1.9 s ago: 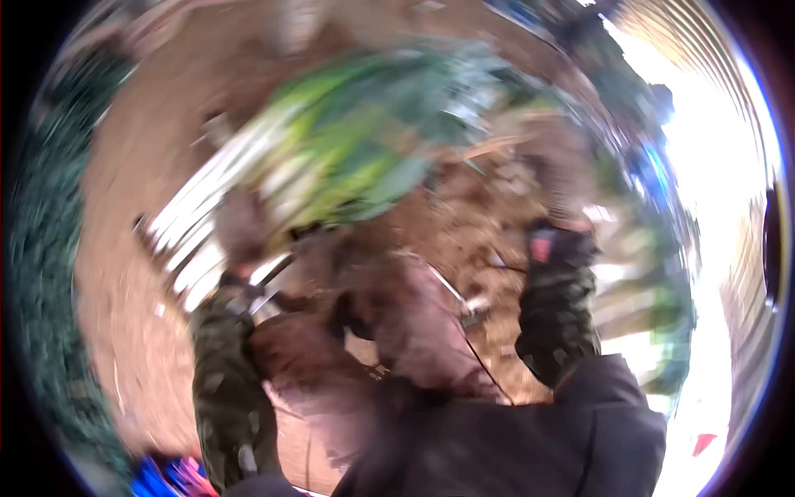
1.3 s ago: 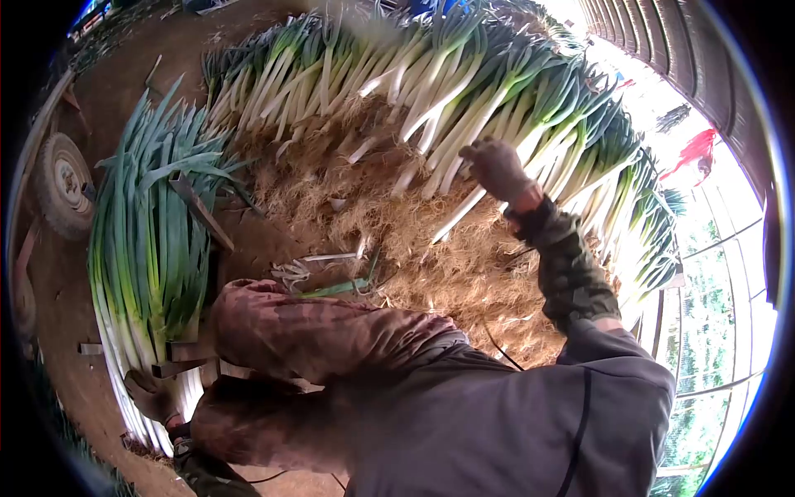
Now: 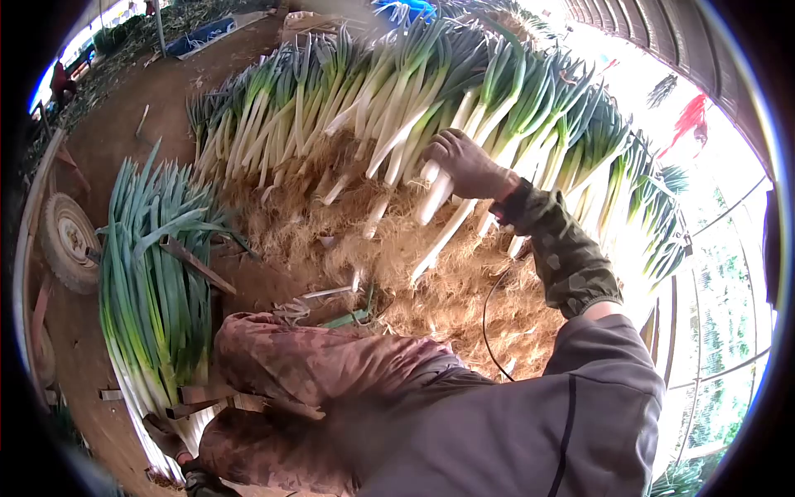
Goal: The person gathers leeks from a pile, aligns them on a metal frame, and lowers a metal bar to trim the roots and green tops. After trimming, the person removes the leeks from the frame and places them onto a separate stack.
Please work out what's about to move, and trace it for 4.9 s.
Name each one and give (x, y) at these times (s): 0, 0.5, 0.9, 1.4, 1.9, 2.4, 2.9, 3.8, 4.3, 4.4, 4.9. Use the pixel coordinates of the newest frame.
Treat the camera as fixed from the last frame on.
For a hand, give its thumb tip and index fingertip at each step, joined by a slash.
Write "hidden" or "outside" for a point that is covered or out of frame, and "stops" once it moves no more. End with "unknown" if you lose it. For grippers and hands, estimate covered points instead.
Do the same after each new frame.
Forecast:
first bunch of leeks: (472, 140) (452, 177) (460, 189) (465, 182) (474, 184) (467, 188) (398, 235) (98, 418) (127, 395) (127, 400) (125, 403)
left hand: (151, 414)/(149, 411) (403, 281)/(366, 247) (408, 273)/(403, 265) (410, 310)/(403, 298) (423, 319)/(416, 301) (380, 385)/(359, 340) (332, 421)/(306, 384) outside/(146, 481) (182, 478)/(167, 464) (178, 477)/(161, 466) (168, 436)/(147, 441)
right hand: (453, 171)/(423, 153) (399, 252)/(380, 235) (418, 266)/(398, 251) (424, 254)/(400, 234) (426, 276)/(407, 247) (424, 218)/(406, 192) (430, 236)/(401, 179) (91, 325)/(52, 363) (148, 388)/(116, 381) (147, 389)/(116, 381) (150, 396)/(124, 382)

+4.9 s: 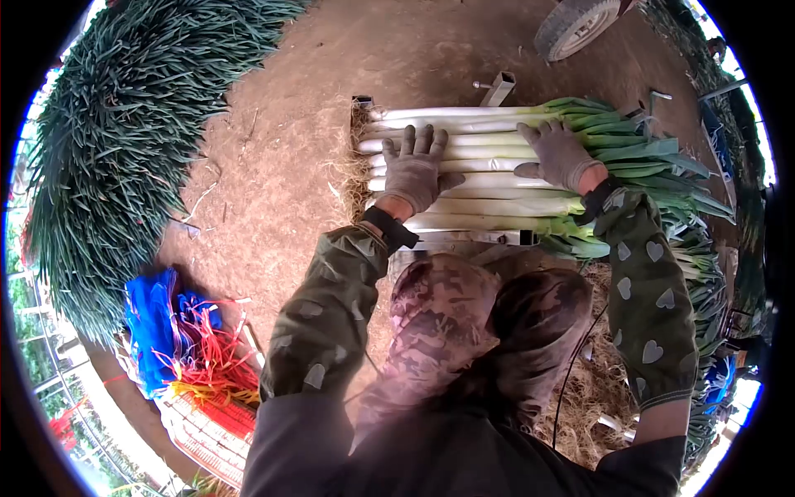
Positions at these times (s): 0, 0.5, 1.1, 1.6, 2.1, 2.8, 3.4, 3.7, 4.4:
first bunch of leeks: (515, 129) (531, 133) (546, 134) (554, 139) stops
left hand: (460, 178)/(440, 130) (484, 166)/(471, 125) (476, 167)/(471, 129) (476, 166)/(469, 127) (475, 163)/(467, 125) stops
right hand: (518, 170)/(524, 123) (531, 170)/(532, 127) (589, 177)/(591, 146) (593, 208)/(599, 190) (568, 216)/(588, 175) (570, 224)/(581, 174) (564, 223)/(586, 161) (562, 203)/(590, 145) (569, 213)/(593, 158)

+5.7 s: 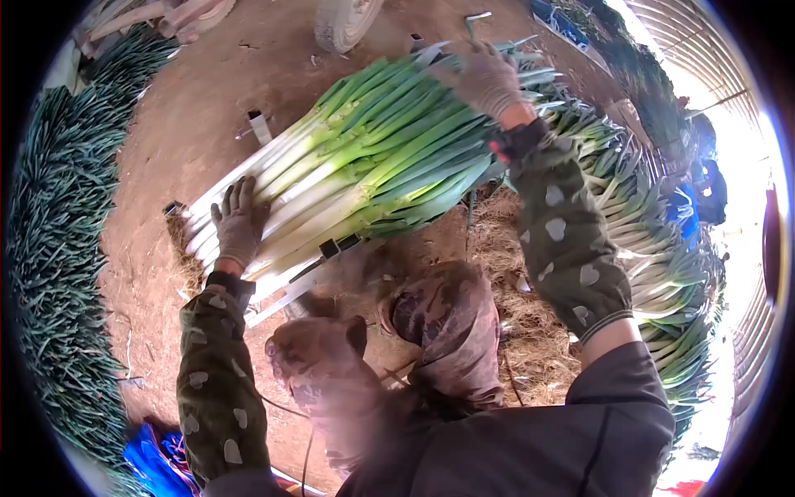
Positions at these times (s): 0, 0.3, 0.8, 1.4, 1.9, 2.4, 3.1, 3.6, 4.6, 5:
second bunch of leeks: hidden hidden hidden (647, 393) (665, 395) (663, 384) (659, 372) (659, 377) (676, 361) (664, 360)
left hand: (264, 205)/(250, 178) (251, 201)/(242, 176) (241, 197)/(234, 171) (242, 197)/(248, 173) (241, 207)/(246, 179) (248, 204)/(246, 176) (382, 235)/(380, 199) (414, 237)/(413, 204) (372, 216)/(365, 180) (628, 396)/(649, 318)
right hand: (426, 79)/(456, 52) (367, 186)/(369, 124) (604, 294)/(609, 298) (608, 401)/(609, 393) (682, 395)/(680, 388) (666, 378)/(661, 370) (646, 375)/(643, 367) (639, 387)/(634, 377) (670, 366)/(673, 344) (651, 370)/(652, 350)

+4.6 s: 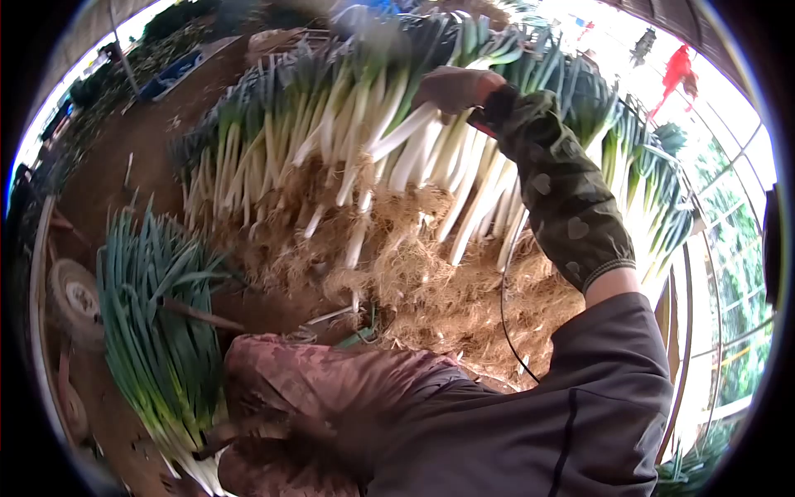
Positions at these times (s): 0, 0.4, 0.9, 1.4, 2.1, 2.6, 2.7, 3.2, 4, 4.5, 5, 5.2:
second bunch of leeks: (441, 109) (431, 132) (443, 136) (448, 127) (445, 101) (416, 124) (422, 124) (428, 138) (324, 323) (305, 375) (310, 382) (304, 399)
left hand: (178, 424)/(164, 412) (308, 331)/(237, 260) (424, 240)/(417, 229) (433, 241)/(427, 225) (408, 201)/(380, 180) (391, 268)/(372, 240) (404, 274)/(377, 244) (359, 364)/(336, 306) (286, 472)/(272, 448) outside/(284, 476) outside/(284, 481) outside/(288, 484)
right hand: (445, 121)/(412, 114) (435, 157)/(407, 151) (438, 161)/(419, 150) (439, 167)/(447, 165) (443, 160)/(440, 164) (455, 110)/(435, 132) (451, 94)/(434, 118) (502, 51)/(479, 55) (334, 318)/(297, 291) (306, 362)/(268, 352) (327, 356)/(288, 343) (328, 360)/(291, 356)

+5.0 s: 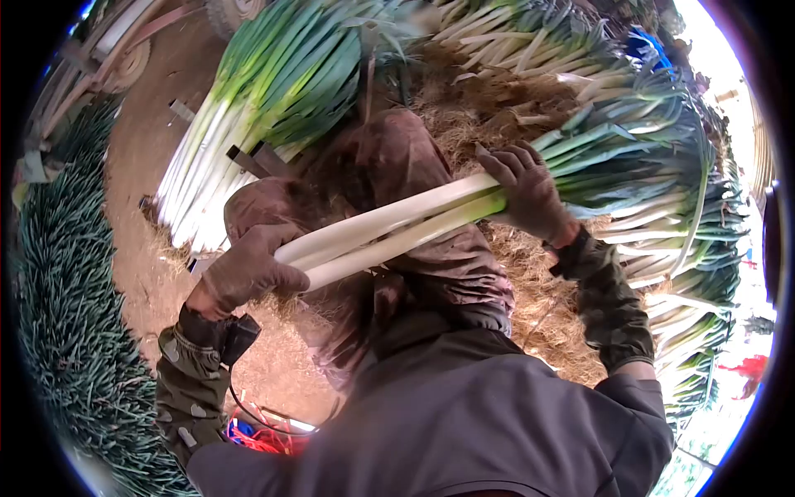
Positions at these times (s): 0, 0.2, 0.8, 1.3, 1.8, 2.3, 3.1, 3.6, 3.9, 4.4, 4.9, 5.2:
second bunch of leeks: (478, 199) (452, 205) (217, 79) (197, 108) (190, 113) (192, 113) (210, 87) stops
left hand: (309, 287)/(314, 254) (302, 295)/(312, 261) (155, 217)/(159, 183) (153, 195)/(140, 180) (172, 182)/(167, 177) (174, 172)/(169, 167) (185, 152)/(178, 149) (186, 151)/(181, 153) (184, 151)/(182, 153) (181, 150)/(174, 146) (186, 151)/(179, 155) (184, 150)/(179, 156)
right hand: (484, 201)/(480, 156) (476, 205)/(462, 167) (309, 10)/outside (219, 98)/(200, 89) (206, 101)/(202, 89) (210, 89)/(212, 77) (218, 83)/(198, 63) (228, 91)/(212, 73) (229, 87)/(222, 74) (238, 89)/(232, 76) (234, 91)/(232, 78) (220, 88)/(235, 60)

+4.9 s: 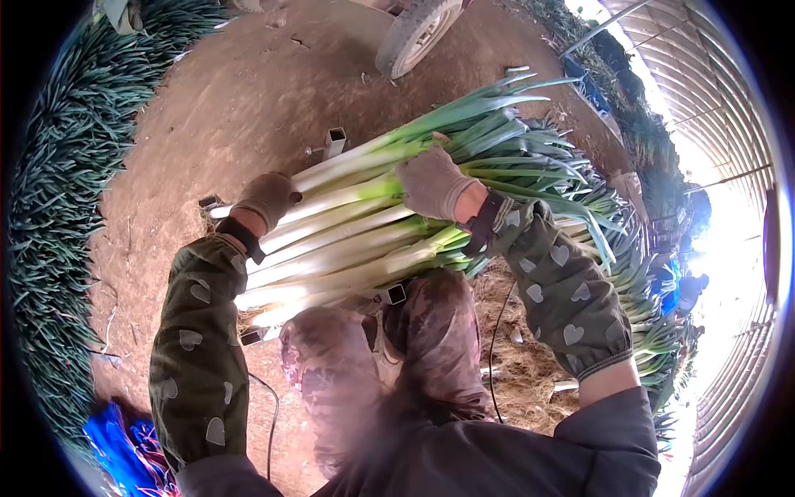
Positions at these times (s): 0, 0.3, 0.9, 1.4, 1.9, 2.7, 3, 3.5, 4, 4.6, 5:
right hand: (410, 197)/(413, 176) (406, 187)/(432, 161) (507, 176)/(524, 135) (439, 188)/(432, 152) (429, 167)/(425, 147) (457, 131)/(458, 88) (419, 136)/(440, 126) (444, 158)/(461, 138) (425, 118)/(433, 118) (456, 125)/(478, 121) (478, 106)/(494, 112)

